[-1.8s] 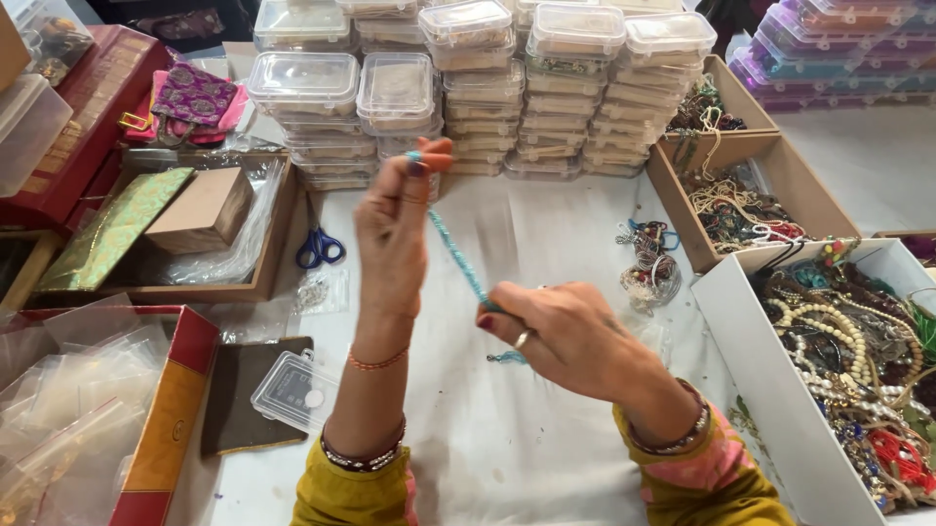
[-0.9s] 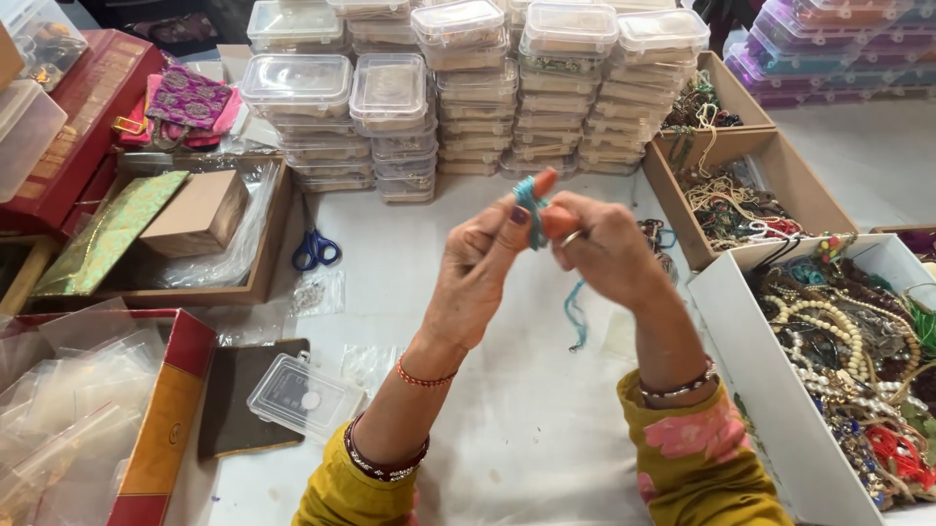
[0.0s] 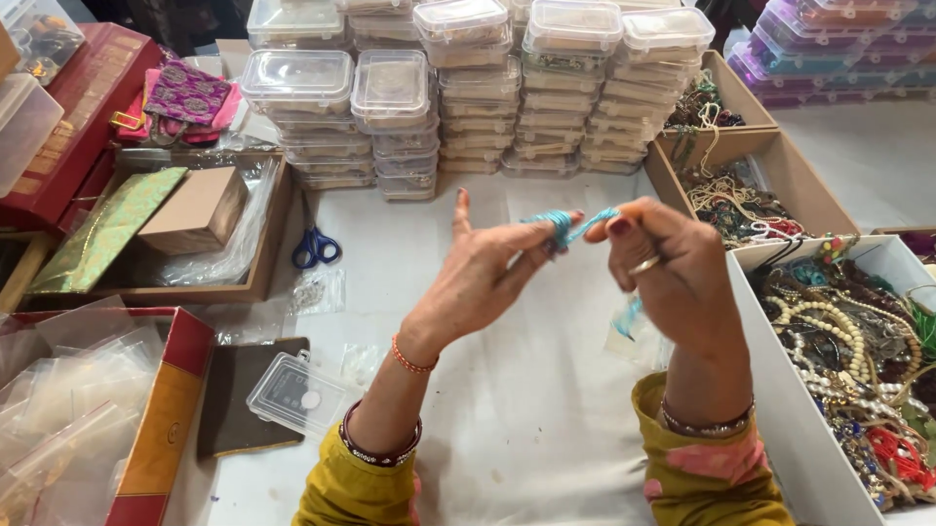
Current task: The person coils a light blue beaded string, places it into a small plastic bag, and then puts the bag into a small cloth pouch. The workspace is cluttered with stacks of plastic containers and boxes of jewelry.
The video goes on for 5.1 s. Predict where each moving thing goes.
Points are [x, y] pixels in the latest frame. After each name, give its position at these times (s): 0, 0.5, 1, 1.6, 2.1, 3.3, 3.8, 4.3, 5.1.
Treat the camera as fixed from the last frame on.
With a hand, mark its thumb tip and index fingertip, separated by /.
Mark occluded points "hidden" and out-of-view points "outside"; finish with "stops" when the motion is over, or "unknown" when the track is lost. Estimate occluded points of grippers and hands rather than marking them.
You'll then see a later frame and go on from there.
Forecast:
light blue beaded string: [565, 229] [554, 235] [439, 172] [561, 258] [507, 211] [497, 181] [514, 184] [510, 203] [523, 254]
left hand: [544, 253]/[568, 222] [540, 250]/[573, 230] [434, 176]/[438, 123] [547, 277]/[580, 266] [498, 217]/[538, 189] [495, 196]/[509, 147] [516, 207]/[534, 167] [519, 218]/[530, 204] [524, 261]/[536, 265]
right hand: [618, 224]/[596, 237] [560, 216]/[559, 226] [511, 264]/[514, 262] [578, 215]/[589, 218] [540, 206]/[534, 205] [527, 217]/[526, 201] [532, 207]/[549, 205] [525, 230]/[529, 225] [542, 241]/[529, 222]

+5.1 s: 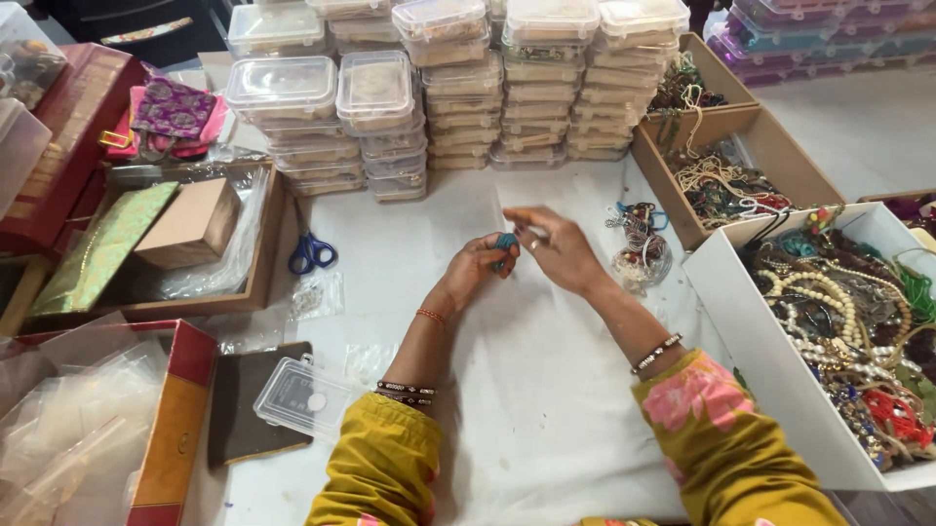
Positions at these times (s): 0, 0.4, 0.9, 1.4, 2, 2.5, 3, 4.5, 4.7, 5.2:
light blue beaded string: [503, 245] [502, 263] [512, 263] [510, 269] [510, 269] [500, 273] [500, 273] [493, 276] stops
left hand: [505, 252]/[517, 255] [502, 252]/[511, 265] [494, 259]/[505, 258] [499, 277]/[504, 273] [496, 272]/[504, 270] [489, 278]/[484, 250] [492, 289]/[488, 258] [532, 500]/[538, 495] [410, 371]/[405, 358] [277, 211]/[243, 154]
right hand: [519, 231]/[506, 212] [521, 269]/[506, 255] [525, 268]/[509, 243] [518, 268]/[503, 253] [520, 265]/[509, 255] [528, 261]/[517, 251] [523, 263]/[516, 255] [509, 269]/[504, 252] stops

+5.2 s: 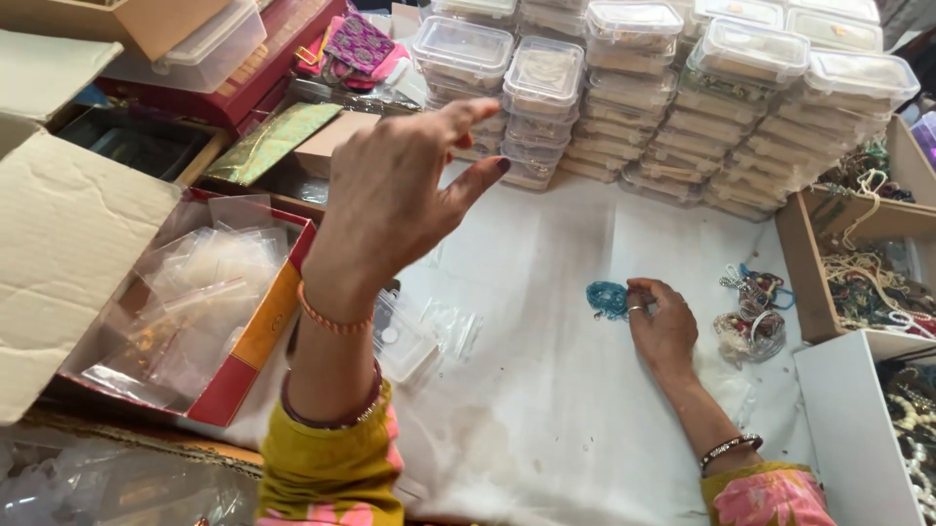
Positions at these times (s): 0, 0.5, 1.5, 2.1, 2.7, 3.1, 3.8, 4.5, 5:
small clear zip bag: hidden hidden hidden hidden hidden [417, 209] [578, 263] [583, 257] [596, 263]
left hand: [501, 164]/[494, 105] [295, 232]/[293, 190] [214, 300]/[221, 301] [193, 321]/[189, 296] [207, 310]/[191, 306] [416, 216]/[402, 208] [577, 265]/[571, 259] [582, 274]/[576, 275] [603, 284]/[606, 287]
right hand: [631, 296]/[630, 284] [628, 298]/[625, 290] [627, 299]/[625, 293] [628, 301]/[625, 293] [628, 300]/[626, 292] [632, 300]/[629, 292] [634, 296]/[633, 281] [613, 304]/[618, 284] [606, 302]/[615, 290]

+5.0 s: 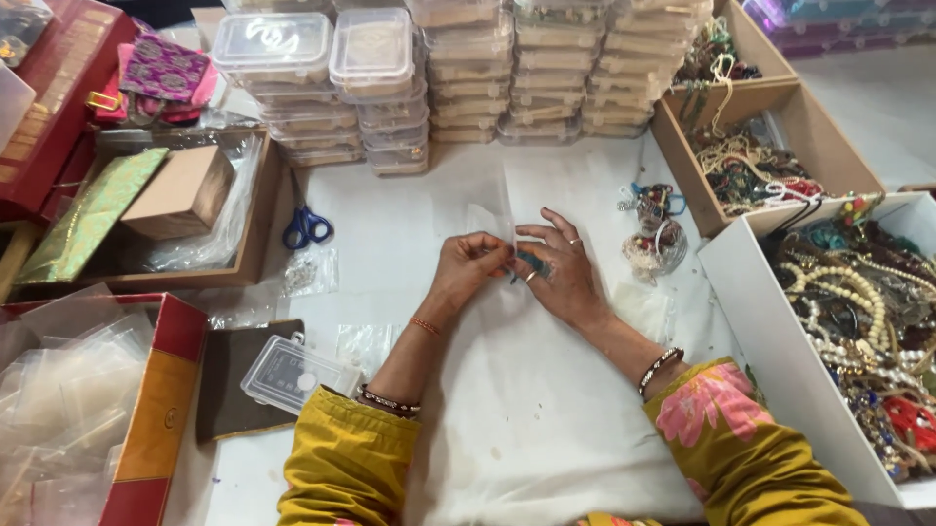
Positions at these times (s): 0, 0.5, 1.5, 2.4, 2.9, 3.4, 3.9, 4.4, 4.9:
small clear zip bag: [491, 231] [496, 227] [472, 220] [487, 240] [481, 238] [491, 232] [497, 231] [510, 249] [502, 241]
left hand: [506, 249]/[509, 250] [504, 251]/[499, 251] [485, 244]/[497, 231] [503, 273]/[511, 247] [512, 268]/[515, 240] [520, 278]/[526, 240] [526, 282]/[537, 251] [508, 266]/[509, 229] [494, 257]/[492, 247]
right hand: [512, 265]/[517, 251] [529, 257]/[528, 249] [518, 261]/[514, 236] [524, 253]/[521, 238] [520, 266]/[518, 252] [532, 267]/[539, 233] [535, 262]/[540, 231] [532, 258]/[537, 224] [518, 275]/[524, 251]

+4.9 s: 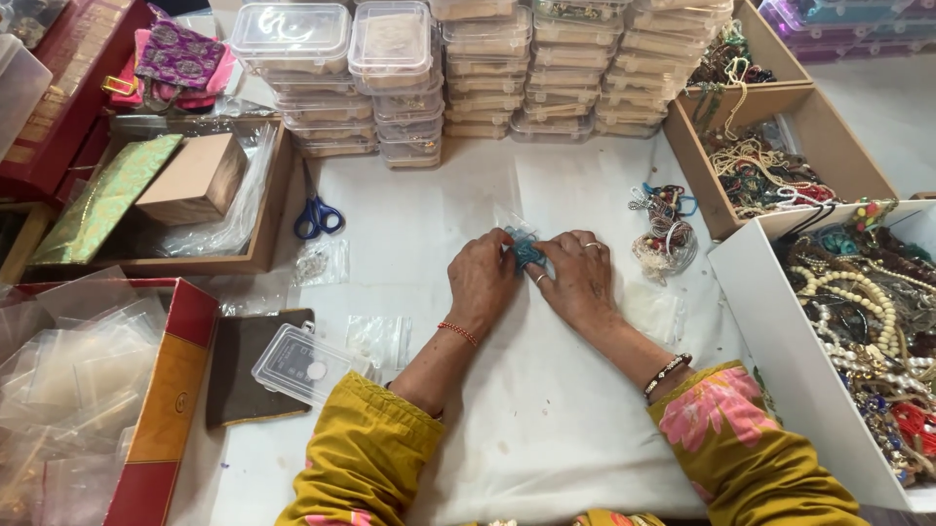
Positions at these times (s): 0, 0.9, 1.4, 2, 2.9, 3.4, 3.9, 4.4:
small clear zip bag: [516, 237] [508, 229] [535, 233] [523, 236] [530, 244] [519, 231] [522, 238] [526, 243]
left hand: [508, 253]/[506, 242] [523, 247]/[521, 240] [540, 258]/[539, 252] [505, 237]/[501, 231] [546, 267]/[553, 255] [508, 241]/[506, 218] [536, 261]/[552, 239] [506, 233]/[507, 209]
right hand: [531, 271]/[538, 247] [539, 249]/[545, 229] [550, 245]/[560, 223] [528, 269]/[533, 253] [551, 252]/[568, 228] [531, 259]/[532, 242] [552, 252]/[563, 214] [553, 233]/[558, 228]

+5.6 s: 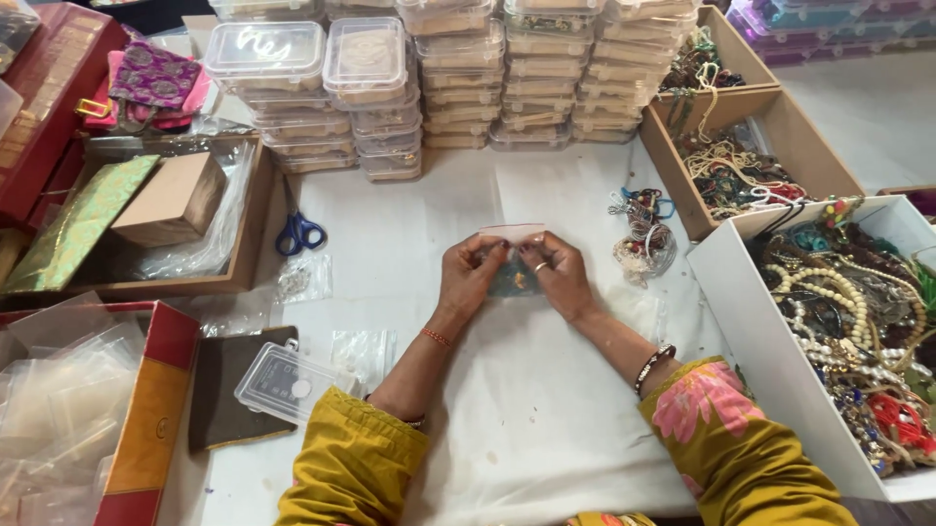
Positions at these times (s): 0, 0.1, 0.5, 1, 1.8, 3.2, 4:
light blue beaded string: [510, 278] [514, 272] [518, 272] [420, 243] [411, 252] stops
small clear zip bag: [512, 262] [517, 256] [517, 258] [411, 241] [404, 247] stops
left hand: [506, 249]/[512, 246] [503, 243]/[509, 237] [505, 246]/[510, 242] [383, 226]/[347, 206] [364, 255]/[353, 224] [84, 522]/[27, 492] [65, 519]/[39, 523]

